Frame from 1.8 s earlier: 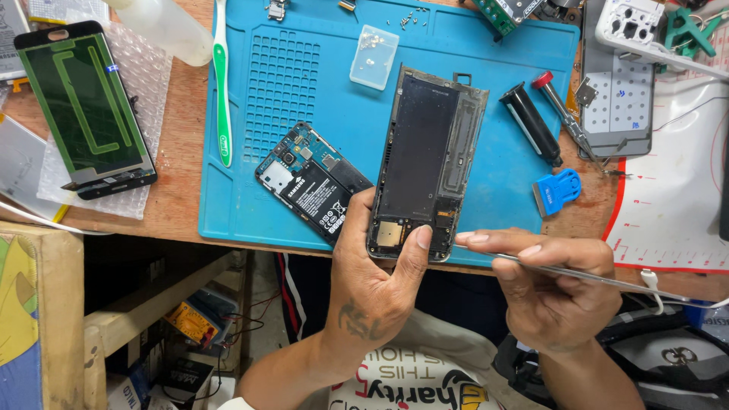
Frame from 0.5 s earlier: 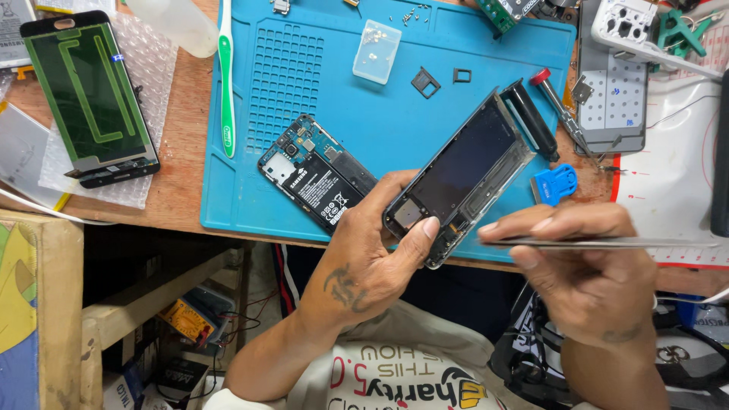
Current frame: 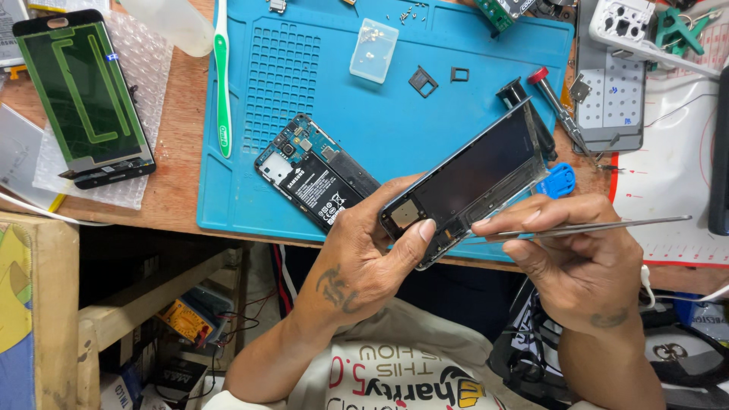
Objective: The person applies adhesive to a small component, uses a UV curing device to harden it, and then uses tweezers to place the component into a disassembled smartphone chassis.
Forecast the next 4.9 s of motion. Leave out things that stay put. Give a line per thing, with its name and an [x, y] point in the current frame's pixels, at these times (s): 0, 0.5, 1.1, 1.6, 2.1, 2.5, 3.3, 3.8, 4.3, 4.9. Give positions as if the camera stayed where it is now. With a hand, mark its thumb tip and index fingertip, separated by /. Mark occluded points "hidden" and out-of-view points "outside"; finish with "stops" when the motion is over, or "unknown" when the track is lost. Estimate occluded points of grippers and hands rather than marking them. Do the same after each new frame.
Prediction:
black smartphone chassis frame: [462, 186] [454, 179] [450, 173] [457, 176] [461, 171] [462, 166] [453, 165] [440, 163] [434, 158] [440, 157]
long metal tweezers: [579, 229] [571, 262] [566, 275] [574, 243] [586, 263] [577, 280] [559, 292] [507, 299] [542, 281] [569, 274]
left hand: [434, 227]/[438, 185] [429, 224]/[431, 178] [431, 227]/[425, 180] [437, 224]/[435, 180] [442, 231]/[434, 179] [444, 235]/[432, 179] [444, 229]/[423, 174] [440, 228]/[422, 194] stops
right hand: [512, 246]/[538, 221] [508, 255]/[543, 235] [506, 253]/[531, 236] [522, 244]/[538, 230] [522, 244]/[546, 236] [512, 246]/[542, 236] [501, 254]/[532, 243] [470, 257]/[480, 250] [497, 257]/[514, 240] [511, 262]/[523, 241]

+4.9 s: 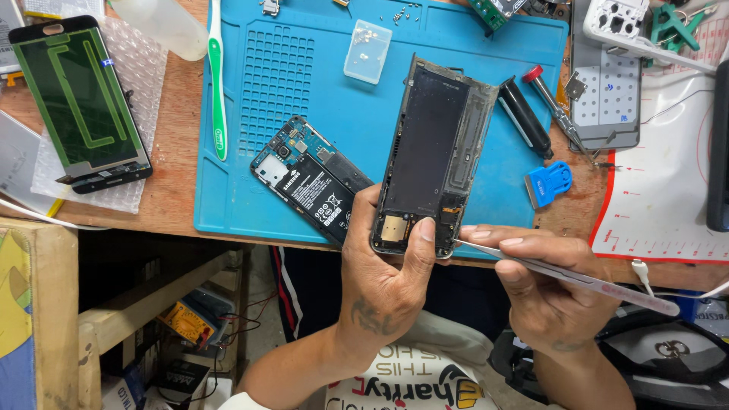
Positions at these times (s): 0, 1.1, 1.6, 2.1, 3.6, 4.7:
black smartphone chassis frame: [434, 159] [453, 162] [463, 171] [468, 172] [452, 166] [442, 154]
long metal tweezers: [563, 274] [566, 252] [551, 212] [547, 207] [581, 243] [541, 238]
left hand: [429, 223]/[415, 192] [440, 223]/[431, 189] [446, 231]/[440, 195] [449, 233]/[444, 197] [460, 244]/[435, 194] [452, 229]/[428, 187]
right hand: [506, 263]/[517, 242] [495, 250]/[502, 240] [506, 239]/[503, 223] [509, 235]/[501, 225] [534, 246]/[537, 233] [511, 240]/[515, 232]

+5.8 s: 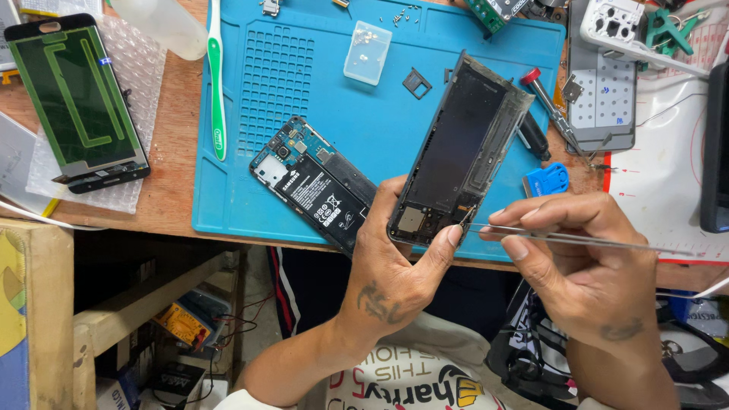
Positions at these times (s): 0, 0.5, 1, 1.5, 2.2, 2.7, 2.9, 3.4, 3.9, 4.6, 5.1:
black smartphone chassis frame: [460, 155] [462, 158] [448, 150] [434, 147] [439, 145] [449, 151] [451, 153] [421, 147] [404, 143] [425, 153] [431, 153]
long metal tweezers: [575, 239] [581, 219] [587, 260] [561, 234] [583, 232] [584, 209] [575, 193] [591, 176] [556, 183] [553, 215] [554, 209]
left hand: [457, 231]/[441, 186] [458, 232]/[442, 188] [454, 223]/[432, 181] [445, 218]/[426, 185] [448, 222]/[429, 187] [452, 228]/[433, 187] [451, 229]/[433, 190] [433, 219]/[413, 186] [420, 216]/[401, 185] [436, 225]/[418, 190] [439, 226]/[422, 191]
right hand: [512, 242]/[531, 218] [520, 231]/[534, 214] [519, 245]/[544, 230] [519, 232]/[536, 227] [535, 234]/[553, 215] [513, 223]/[534, 201] [513, 220]/[529, 197] [526, 194]/[542, 177] [506, 194]/[524, 182] [518, 218]/[535, 209] [527, 214]/[542, 204]

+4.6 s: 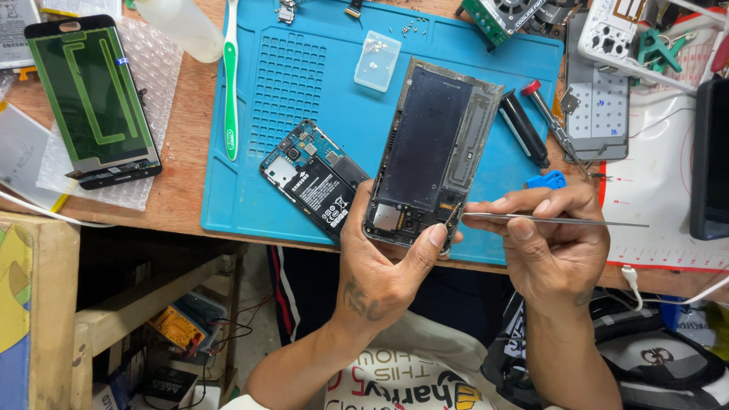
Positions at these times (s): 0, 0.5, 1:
black smartphone chassis frame: [434, 157] [440, 157] [452, 163]
long metal tweezers: [554, 220] [555, 214] [585, 211]
right hand: [521, 222]/[537, 213] [529, 219]/[543, 209] [526, 220]/[548, 198]

